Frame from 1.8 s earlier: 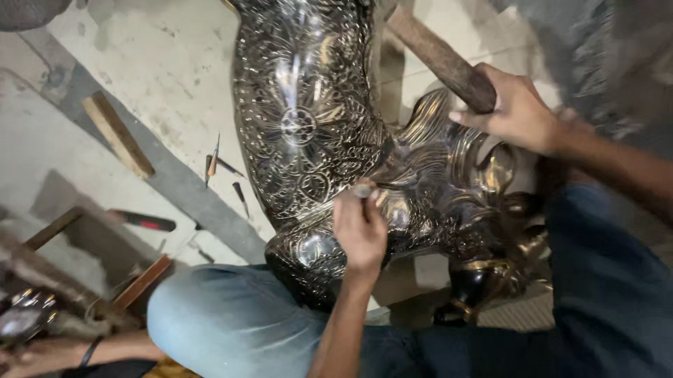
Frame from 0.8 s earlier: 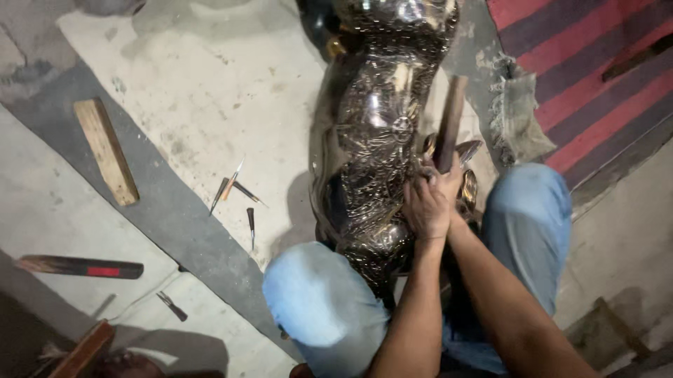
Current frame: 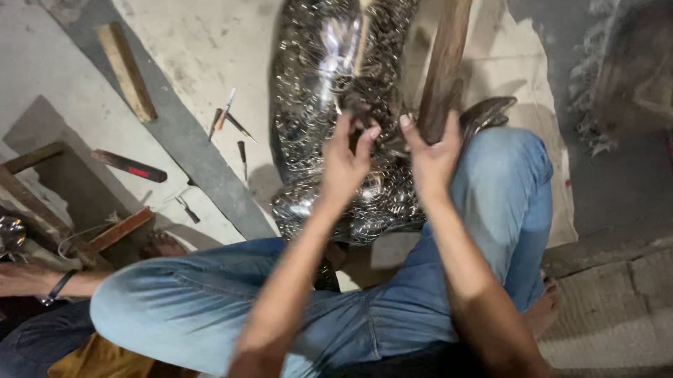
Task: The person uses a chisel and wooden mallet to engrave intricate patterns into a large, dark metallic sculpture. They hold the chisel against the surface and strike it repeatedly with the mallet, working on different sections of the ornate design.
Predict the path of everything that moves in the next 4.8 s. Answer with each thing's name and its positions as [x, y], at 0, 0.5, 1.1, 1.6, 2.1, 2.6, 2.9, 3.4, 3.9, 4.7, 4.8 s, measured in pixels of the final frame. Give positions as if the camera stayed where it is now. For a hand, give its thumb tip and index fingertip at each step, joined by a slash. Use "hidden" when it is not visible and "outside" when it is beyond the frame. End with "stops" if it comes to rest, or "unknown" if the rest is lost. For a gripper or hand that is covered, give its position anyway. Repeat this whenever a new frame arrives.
wooden mallet stick: [445, 65] [456, 110] [447, 94] [419, 90] [392, 87] [460, 83] [392, 87] [396, 79] [384, 85] [375, 82] [393, 66]
dark steel chisel: [360, 121] [377, 119] [377, 107] [371, 110] [371, 108] [375, 105] [372, 108] [372, 105] [366, 104] [358, 103] [364, 99]
left hand: [374, 130]/[367, 115] [364, 131]/[379, 110] [359, 122]/[375, 101] [356, 120]/[372, 97] [357, 120]/[374, 95] [356, 118]/[373, 98] [354, 118]/[374, 97] [356, 117]/[373, 98] [350, 113]/[370, 89] [353, 118]/[361, 98] [351, 120]/[362, 97]
right hand: [404, 118]/[425, 108] [431, 151]/[466, 132] [444, 120]/[461, 90] [421, 129]/[450, 106] [436, 128]/[445, 111] [437, 119]/[463, 84] [437, 124]/[439, 106] [435, 133]/[440, 110] [432, 128]/[437, 109] [421, 121]/[425, 99] [424, 118]/[433, 78]

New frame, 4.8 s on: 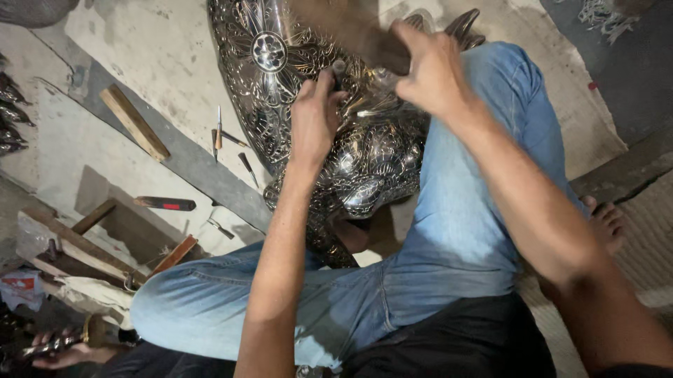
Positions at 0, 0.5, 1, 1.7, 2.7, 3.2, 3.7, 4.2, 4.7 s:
wooden mallet stick: [349, 29] [342, 52] [352, 35] [348, 43] [360, 25] [337, 55] [370, 30] [331, 61] [369, 31]
dark steel chisel: [336, 73] [334, 78] [336, 77] [336, 78] [333, 77] [330, 82] [333, 77] [329, 86] [337, 79]
right hand: [400, 70]/[394, 25] [415, 70]/[408, 50] [384, 66]/[407, 49] [407, 61]/[403, 54] [376, 75]/[394, 43] [403, 77]/[401, 60] [386, 74]/[392, 38] [394, 80]/[390, 60] [383, 77]/[405, 59]

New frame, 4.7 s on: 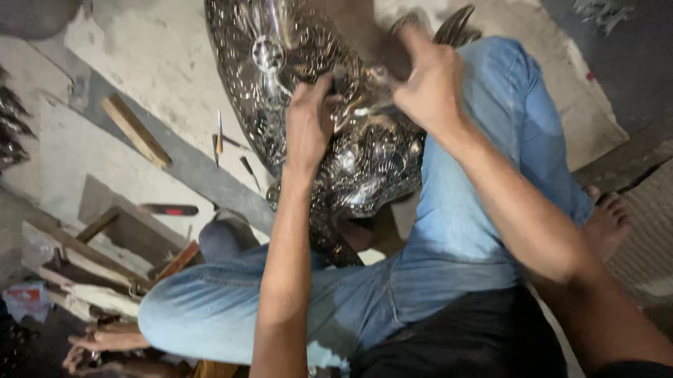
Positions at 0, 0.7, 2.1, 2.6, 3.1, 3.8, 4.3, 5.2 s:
wooden mallet stick: [366, 31] [386, 35] [328, 55] [365, 40] [335, 65] [364, 36] [336, 62] [338, 59]
dark steel chisel: [335, 80] [338, 80] [329, 88] [328, 79] [325, 89] [329, 82] [324, 88] [326, 87]
right hand: [381, 77]/[402, 58] [400, 70]/[415, 35] [399, 95]/[392, 71] [373, 86]/[400, 40] [398, 97]/[395, 72] [378, 76]/[398, 31] [395, 82]/[388, 67] [388, 84]/[379, 57]

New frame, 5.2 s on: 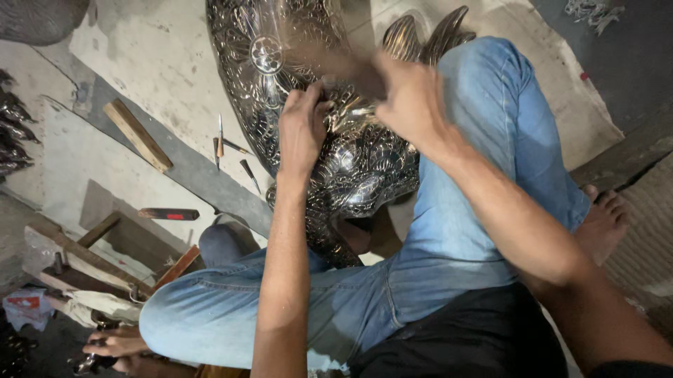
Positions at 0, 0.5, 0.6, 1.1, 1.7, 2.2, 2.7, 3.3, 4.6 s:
wooden mallet stick: [336, 61] [322, 68] [353, 42] [325, 62] [355, 44] [361, 50] [371, 47] [377, 42] [348, 65]
dark steel chisel: [325, 89] [323, 96] [329, 89] [326, 95] [328, 84] [337, 87] [341, 87] [342, 86] [339, 91]
left hand: [323, 104]/[324, 83] [319, 106]/[326, 80] [315, 107]/[327, 82] [317, 108]/[327, 86] [324, 94]/[332, 71] [329, 97]/[335, 84] [333, 98]/[337, 83] stops
right hand: [386, 85]/[376, 58] [398, 95]/[389, 76] [376, 86]/[383, 44] [383, 101]/[377, 64] [379, 102]/[390, 71] [380, 117]/[401, 75] [383, 103]/[404, 49] [389, 97]/[407, 49] [398, 131]/[385, 59]

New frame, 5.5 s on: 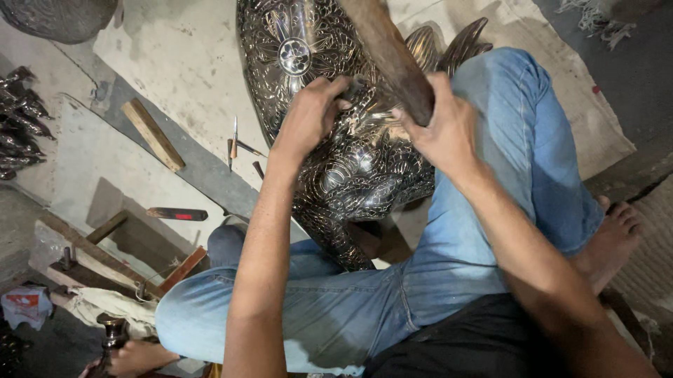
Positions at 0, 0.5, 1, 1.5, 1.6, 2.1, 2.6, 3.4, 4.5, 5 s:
wooden mallet stick: [391, 55] [392, 55] [369, 70] [370, 69] [433, 48] [437, 48] [376, 62] [398, 58] stops
dark steel chisel: [353, 87] [353, 89] [348, 94] [353, 90] [359, 88] [357, 89] [356, 92] [358, 88] [340, 64] [358, 87]
left hand: [344, 101]/[351, 82] [344, 99]/[350, 84] [348, 97]/[356, 78] [346, 93]/[356, 83] [349, 97]/[355, 81] [348, 95]/[356, 79] [341, 95]/[355, 82] [342, 92]/[354, 78] [352, 83]/[345, 64] [356, 99]/[355, 87]
right hand: [397, 111]/[423, 84] [408, 109]/[425, 77] [395, 115]/[419, 95] [410, 116]/[416, 88] [417, 90]/[442, 60] [423, 95]/[446, 67] [423, 115]/[424, 86] [414, 110]/[432, 52] [405, 113]/[425, 64] [408, 110]/[432, 88]

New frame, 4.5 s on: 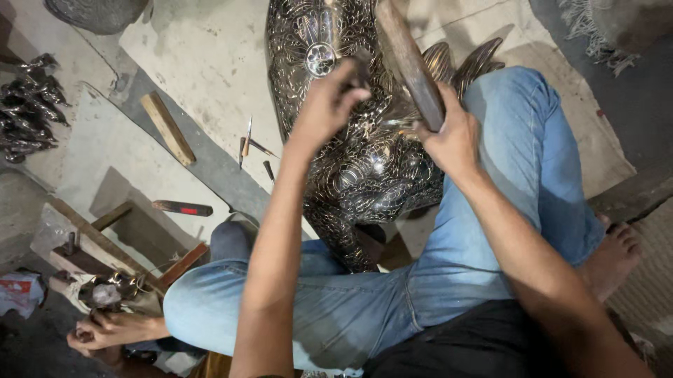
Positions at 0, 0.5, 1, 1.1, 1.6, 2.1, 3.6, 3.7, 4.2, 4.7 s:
wooden mallet stick: [410, 65] [414, 68] [405, 68] [395, 80] [390, 68] [417, 68] [447, 55] [447, 54] [444, 53] [416, 68]
dark steel chisel: [360, 71] [374, 95] [376, 97] [376, 98] [143, 34] [280, 172] [280, 170] [280, 170] [280, 170] hidden
slim brownish steel chisel: [241, 152] [241, 152] [241, 152] [241, 152] [241, 152] [241, 152] [264, 128] [279, 114] [318, 88] [255, 118]
left hand: [368, 91]/[363, 73] [370, 107]/[370, 96] [372, 100]/[376, 90] [372, 105]/[377, 90] [181, 39]/[163, 21] [286, 171]/[283, 159] [278, 138]/[284, 126] [294, 127]/[299, 116] [338, 104]/[326, 75] [266, 126]/[254, 103]
right hand: [417, 123]/[438, 78] [420, 121]/[445, 101] [431, 123]/[445, 91] [428, 134]/[438, 98] [374, 132]/[390, 116] [380, 126]/[406, 111] [403, 115]/[422, 104] [406, 114]/[423, 101] [399, 123]/[419, 101] [386, 131]/[403, 121]

